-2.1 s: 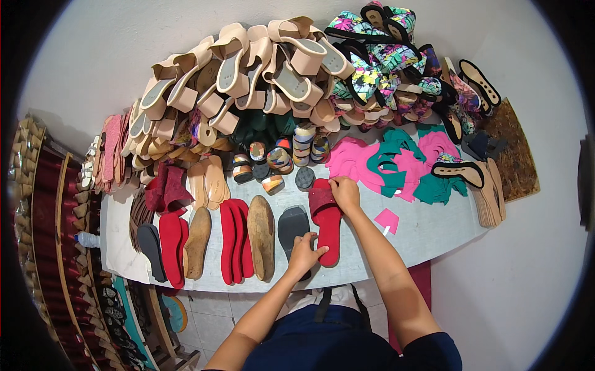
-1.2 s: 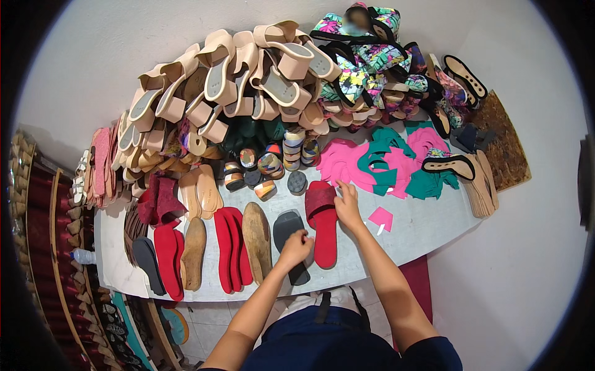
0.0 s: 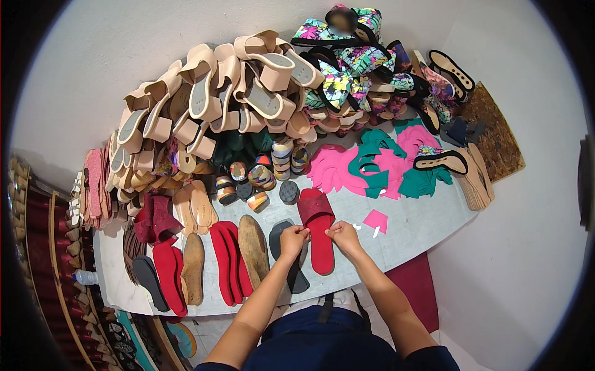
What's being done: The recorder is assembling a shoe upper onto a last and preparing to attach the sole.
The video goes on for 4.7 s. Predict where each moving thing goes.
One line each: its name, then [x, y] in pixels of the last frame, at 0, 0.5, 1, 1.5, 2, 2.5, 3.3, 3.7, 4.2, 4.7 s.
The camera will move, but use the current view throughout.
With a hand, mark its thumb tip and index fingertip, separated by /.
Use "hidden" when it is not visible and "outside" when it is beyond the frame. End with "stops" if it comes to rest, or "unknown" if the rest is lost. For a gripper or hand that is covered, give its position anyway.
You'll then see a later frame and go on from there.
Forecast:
left hand: [307, 229]/[308, 232] [300, 219]/[297, 210] [301, 214]/[302, 208] [308, 229]/[302, 217] [306, 227]/[304, 222] [304, 227]/[299, 211] [307, 243]/[300, 228] [315, 250]/[314, 241] [297, 203]/[302, 204] [302, 210]/[308, 212]
right hand: [327, 231]/[331, 231] [328, 221]/[337, 213] [333, 214]/[334, 211] [334, 215]/[335, 210] [333, 214]/[334, 210] [329, 218]/[332, 208] [330, 237]/[333, 223] [325, 246]/[330, 234] [332, 214]/[330, 210] [333, 227]/[333, 220]

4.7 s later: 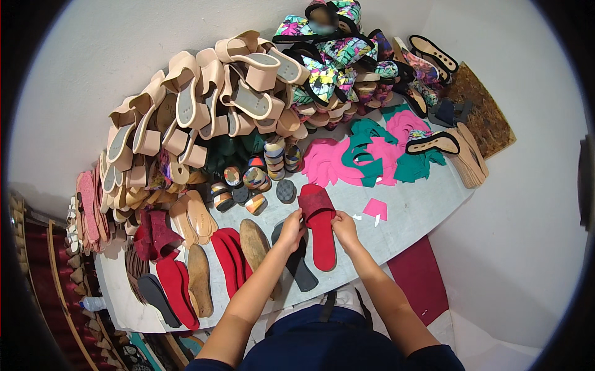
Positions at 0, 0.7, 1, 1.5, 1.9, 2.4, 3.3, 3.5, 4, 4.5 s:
left hand: [301, 208]/[306, 208] [318, 257]/[316, 252] [319, 257]/[319, 253] [326, 265]/[316, 246] [333, 268]/[319, 249] [327, 265]/[323, 260] [311, 248]/[304, 241] [310, 231]/[301, 225] stops
right hand: [333, 220]/[332, 214] [331, 245]/[331, 238] [332, 245]/[331, 238] [332, 240]/[330, 233] [335, 245]/[333, 239] [335, 258]/[337, 244] [340, 243]/[343, 232] [331, 226]/[336, 217] [331, 217]/[334, 218] [327, 226]/[340, 214]

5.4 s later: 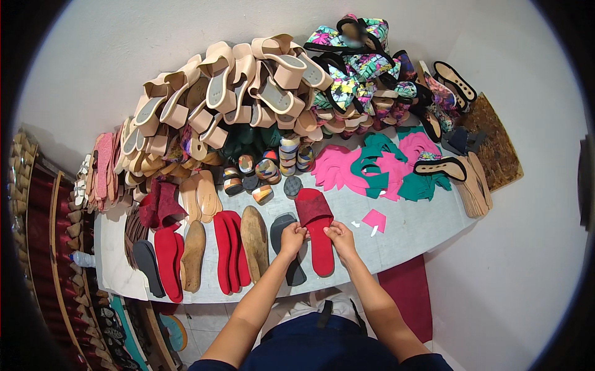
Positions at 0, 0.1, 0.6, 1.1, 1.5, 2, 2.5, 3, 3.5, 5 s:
left hand: [306, 228]/[308, 225] [306, 228]/[309, 226] [306, 227]/[307, 225] [305, 228]/[302, 220] [306, 228]/[306, 223] [306, 233]/[308, 230] [309, 228]/[302, 221] [313, 228]/[300, 220] [302, 220]/[295, 207] [306, 231]/[299, 219]
right hand: [325, 229]/[329, 222] [326, 229]/[329, 222] [327, 229]/[329, 221] [325, 229]/[323, 228] [323, 229]/[321, 229] [322, 231]/[320, 230] [320, 230]/[325, 219] [323, 232]/[333, 221] [326, 223]/[335, 210] [326, 220]/[328, 212]

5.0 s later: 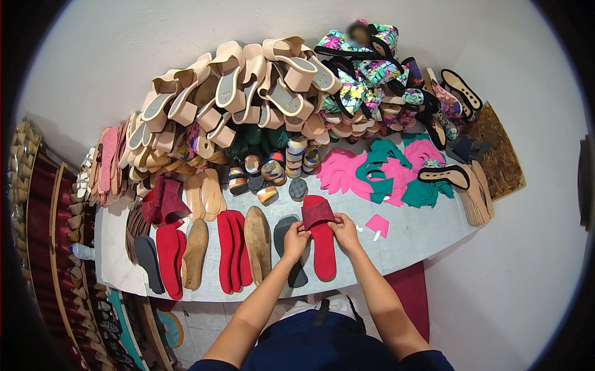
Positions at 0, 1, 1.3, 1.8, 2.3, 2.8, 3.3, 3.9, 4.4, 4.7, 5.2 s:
left hand: [309, 233]/[302, 221] [320, 248]/[315, 238] [323, 250]/[316, 239] [317, 258]/[316, 248] [318, 263]/[313, 252] [319, 263]/[309, 259] [330, 265]/[317, 265] [327, 270]/[317, 270] [329, 265]/[324, 265] stops
right hand: [329, 223]/[331, 215] [331, 238]/[336, 227] [331, 240]/[337, 228] [331, 250]/[333, 239] [330, 257]/[336, 246] [329, 244]/[328, 244] [327, 237]/[328, 239] [324, 260]/[324, 255] [325, 259]/[325, 255] [329, 236]/[325, 236] [325, 227]/[324, 225]

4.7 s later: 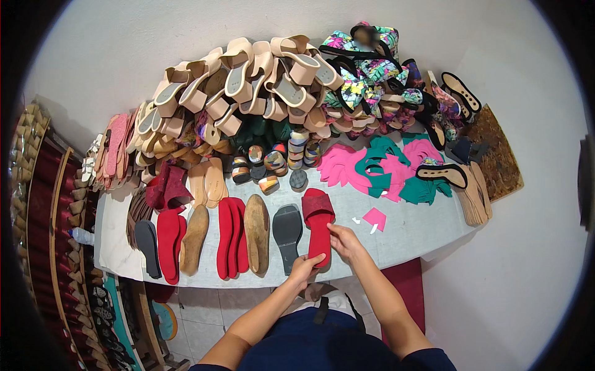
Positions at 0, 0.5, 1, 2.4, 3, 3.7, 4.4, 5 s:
red slide sandal with maroon strap: [320, 228] [319, 229] [295, 217] [93, 326] [57, 307] [51, 293] [52, 294] [54, 297]
left hand: [324, 254]/[321, 256] [323, 256]/[321, 257] [304, 258]/[296, 245] [109, 329]/[115, 327] [69, 308]/[72, 309] [54, 295]/[58, 295] [56, 294]/[59, 305] [55, 296]/[60, 303]
right hand: [327, 227]/[323, 228] [324, 219]/[323, 218] [300, 208]/[300, 203] [93, 317]/[94, 317] [58, 300]/[59, 300] [52, 285]/[54, 284] [54, 287]/[56, 287] [56, 290]/[58, 289]

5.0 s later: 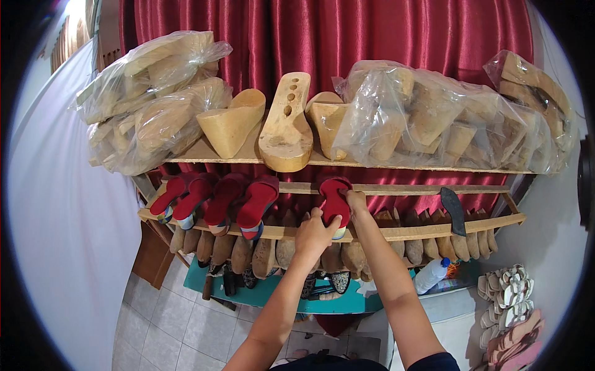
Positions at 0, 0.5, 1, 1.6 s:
left hand: [341, 217]/[323, 215] [339, 220]/[321, 217] [344, 233]/[319, 211] [323, 211]/[322, 207]
right hand: [341, 188]/[342, 190] [341, 190]/[339, 192] [345, 187]/[340, 189] [361, 196]/[358, 194]

